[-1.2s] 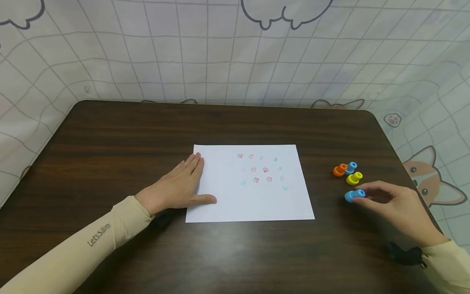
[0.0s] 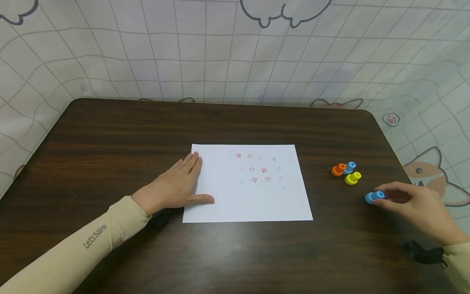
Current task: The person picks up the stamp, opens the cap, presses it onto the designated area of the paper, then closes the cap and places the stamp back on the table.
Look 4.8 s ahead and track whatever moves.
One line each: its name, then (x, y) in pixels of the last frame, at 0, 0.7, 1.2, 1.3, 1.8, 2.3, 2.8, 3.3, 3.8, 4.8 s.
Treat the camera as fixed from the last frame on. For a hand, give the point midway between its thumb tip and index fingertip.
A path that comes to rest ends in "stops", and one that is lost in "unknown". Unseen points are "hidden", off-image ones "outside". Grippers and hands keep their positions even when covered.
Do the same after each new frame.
yellow stamp: (353, 178) (353, 178) (353, 178) (353, 178) (353, 178) (353, 179) (349, 182) (344, 186) (341, 186) (336, 176)
right hand: (368, 193) (374, 189) (378, 186) (379, 183) (360, 179) (353, 174) (348, 177) (341, 184) (337, 184) (332, 176)

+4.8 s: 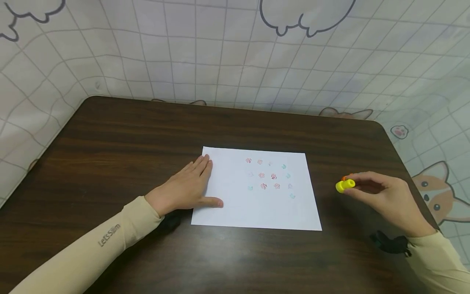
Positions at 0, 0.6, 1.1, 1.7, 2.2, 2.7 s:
yellow stamp: (346, 185) (338, 176) (326, 166) (315, 156) (306, 153) (301, 157)
right hand: (342, 185) (335, 176) (323, 167) (312, 157) (304, 154) (299, 156)

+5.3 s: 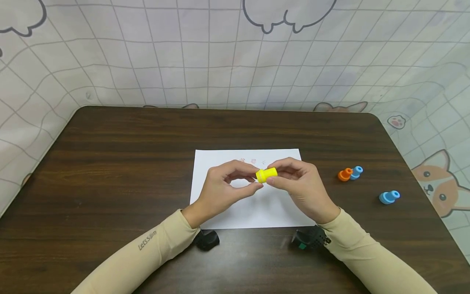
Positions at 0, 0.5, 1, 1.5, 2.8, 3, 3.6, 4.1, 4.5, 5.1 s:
yellow stamp: (268, 174) (267, 175) (267, 177) (265, 178) (278, 170) (281, 169) (285, 171) (280, 178) (278, 181) (276, 187)
yellow stamp cap: (258, 177) (257, 179) (256, 179) (256, 179) (248, 167) (243, 166) (230, 170) (225, 174) stops
left hand: (257, 180) (257, 181) (256, 182) (254, 182) (245, 170) (241, 169) (229, 171) (225, 174) stops
right hand: (265, 174) (265, 176) (265, 176) (264, 176) (274, 169) (278, 168) (282, 171) (278, 177) (276, 180) (273, 186)

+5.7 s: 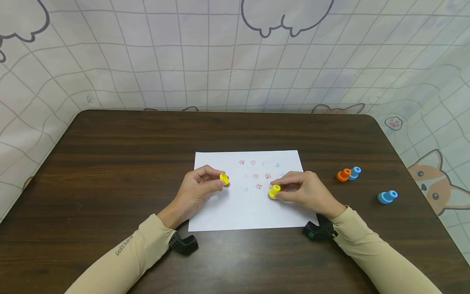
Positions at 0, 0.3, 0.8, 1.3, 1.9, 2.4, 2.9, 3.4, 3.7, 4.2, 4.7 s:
yellow stamp: (275, 191) (274, 192) (274, 193) (274, 193) (274, 193) (273, 193) (276, 187) (290, 171) (296, 167) (296, 167) (292, 172)
yellow stamp cap: (225, 180) (225, 180) (224, 180) (225, 180) (224, 179) (224, 179) (225, 178) (226, 170) (232, 165) (256, 167) (274, 179)
left hand: (224, 179) (224, 179) (224, 179) (224, 179) (224, 179) (225, 179) (225, 177) (226, 169) (232, 165) (254, 167) (272, 179)
right hand: (271, 189) (271, 190) (271, 191) (272, 192) (272, 192) (271, 192) (274, 187) (288, 172) (293, 167) (293, 167) (289, 172)

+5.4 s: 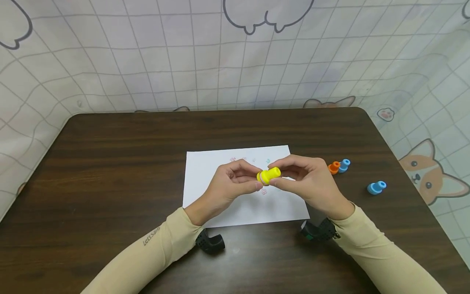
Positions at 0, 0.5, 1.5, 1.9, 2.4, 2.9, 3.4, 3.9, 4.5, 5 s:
yellow stamp: (271, 175) (270, 176) (266, 175) (273, 173) (296, 168) (313, 171) (328, 178) (340, 184) (352, 184) (356, 184)
left hand: (260, 178) (260, 179) (256, 179) (246, 177) (220, 165) (205, 168) (201, 179) (200, 180) unknown
right hand: (268, 175) (267, 176) (264, 175) (271, 172) (292, 167) (310, 170) (325, 178) (336, 182) (347, 182) (350, 182)

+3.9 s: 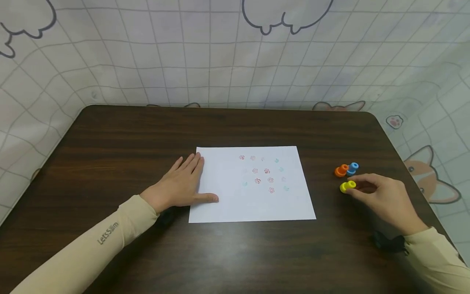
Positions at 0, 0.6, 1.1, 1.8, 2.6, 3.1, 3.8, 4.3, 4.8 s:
yellow stamp: (348, 186) (360, 187) stops
light blue stamp: (352, 168) (352, 168) (352, 168) (352, 168) (352, 169) (352, 168) (353, 169) (359, 166) (362, 161)
right hand: (344, 185) (355, 185) (358, 185) (362, 170) (348, 166) (347, 167) (348, 168) (353, 166) (357, 162)

